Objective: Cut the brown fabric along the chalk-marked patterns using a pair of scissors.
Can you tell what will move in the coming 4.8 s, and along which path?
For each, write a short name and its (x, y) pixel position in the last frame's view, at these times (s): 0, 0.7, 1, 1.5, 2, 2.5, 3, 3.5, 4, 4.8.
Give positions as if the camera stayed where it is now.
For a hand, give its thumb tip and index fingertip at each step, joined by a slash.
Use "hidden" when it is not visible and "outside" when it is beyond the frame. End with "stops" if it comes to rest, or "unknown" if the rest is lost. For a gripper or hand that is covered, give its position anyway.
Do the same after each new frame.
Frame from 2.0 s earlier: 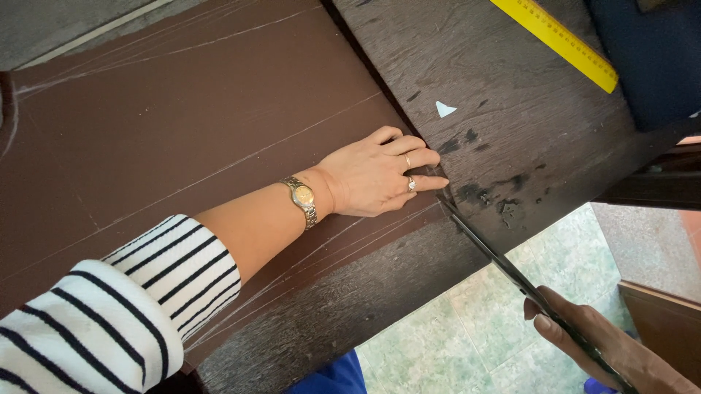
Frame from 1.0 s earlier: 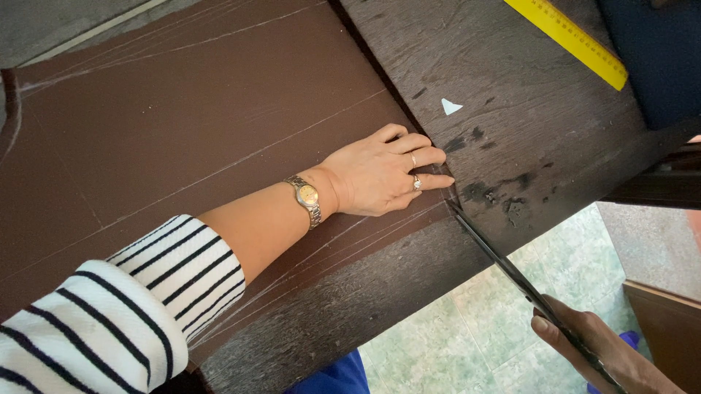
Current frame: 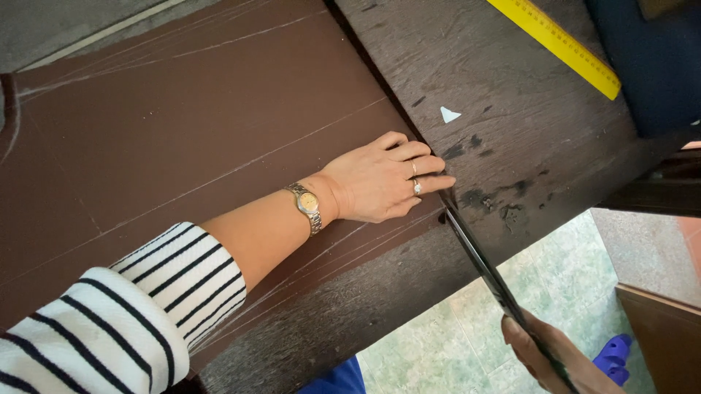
large black scissors with green handles: (506, 300) (489, 295) (488, 295) (484, 285) (477, 273) (475, 262) (473, 254) (466, 239) (482, 270) (480, 258)
left hand: (420, 205)/(451, 182) (422, 196)/(426, 171) (422, 194)/(426, 171) (409, 176)/(422, 153) (409, 169)/(425, 145) (406, 161)/(421, 132) (385, 130)/(402, 109) (381, 130)/(400, 102) (394, 139)/(413, 101) (406, 158)/(420, 126)
right hand: (500, 324)/(500, 336) (452, 305)/(446, 314) (457, 305)/(454, 321) (467, 294)/(470, 324) (468, 293)/(480, 322) (480, 324)/(471, 282) (488, 331)/(459, 284) (494, 310)/(459, 257) (482, 296)/(488, 313) (481, 276)/(479, 306)

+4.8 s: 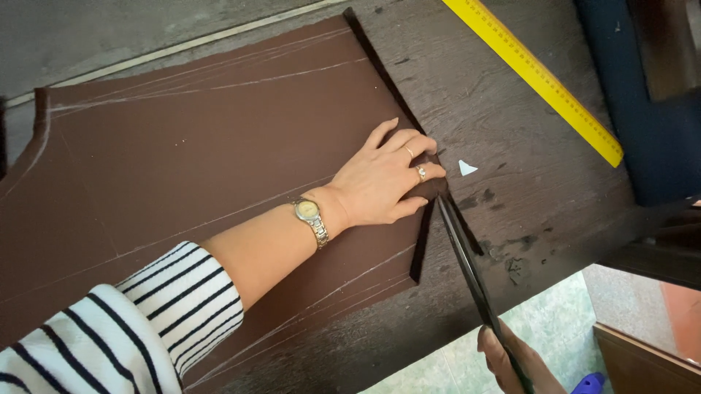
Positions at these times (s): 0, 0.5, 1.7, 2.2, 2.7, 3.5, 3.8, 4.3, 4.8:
large black scissors with green handles: (483, 304) (472, 284) (470, 273) (473, 267) (470, 261) (466, 241) (465, 240) (464, 230) (461, 219)
left hand: (424, 204)/(440, 174) (424, 208)/(450, 147) (424, 206)/(450, 142) (406, 159)/(417, 135) (396, 153)/(415, 121) (397, 154)/(410, 107) (396, 153)/(409, 105) (396, 154)/(404, 95) (394, 141)/(402, 92)
right hand: (484, 322)/(479, 351) (463, 390)/(451, 326) (468, 278)/(476, 298) (462, 277)/(484, 315) (483, 288)/(452, 274) (451, 251)/(470, 276) (454, 249)/(470, 287) (459, 241)/(461, 266) (449, 230)/(465, 267)

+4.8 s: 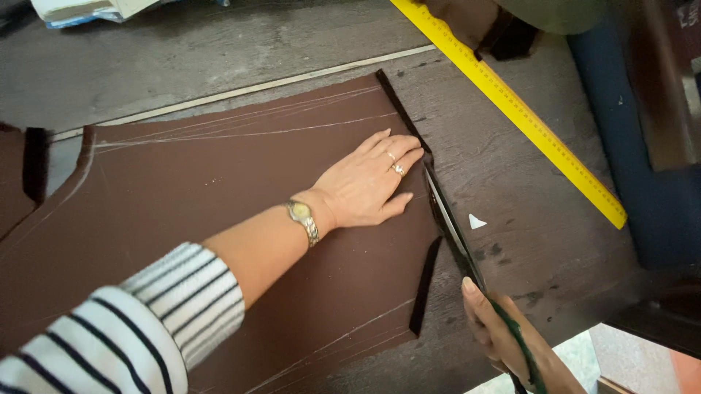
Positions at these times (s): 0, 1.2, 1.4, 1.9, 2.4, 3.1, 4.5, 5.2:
large black scissors with green handles: (471, 273) (461, 248) (461, 246) (466, 244) (461, 230) (458, 232) (460, 228) (451, 217)
left hand: (410, 195)/(421, 150) (393, 143)/(409, 110) (393, 141)/(407, 106) (391, 138)/(405, 105) (395, 137)/(409, 105) (393, 135)/(403, 100) (389, 133)/(399, 92) (366, 108)/(395, 97)
right hand: (460, 283)/(474, 322) (468, 320)/(452, 277) (465, 295)/(461, 245) (459, 250)/(450, 269) (446, 238)/(448, 270) (429, 236)/(422, 256) (465, 297)/(461, 253) (419, 230)/(427, 253)

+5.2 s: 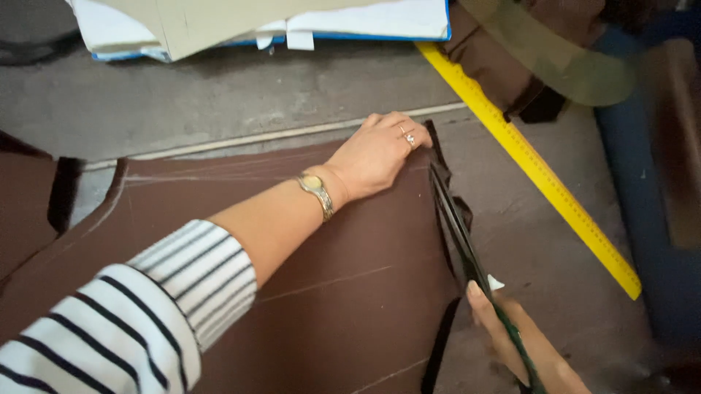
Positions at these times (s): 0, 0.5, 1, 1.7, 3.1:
large black scissors with green handles: (475, 274) (470, 250) (468, 244) (460, 242) (436, 226)
left hand: (398, 153)/(428, 146) (404, 132)/(430, 131) (402, 128)/(430, 129) (404, 130)/(432, 125) (402, 134)/(427, 111)
right hand: (443, 284)/(448, 306) (460, 268)/(471, 292) (458, 258)/(482, 294) (451, 252)/(463, 293) (439, 224)/(425, 277)

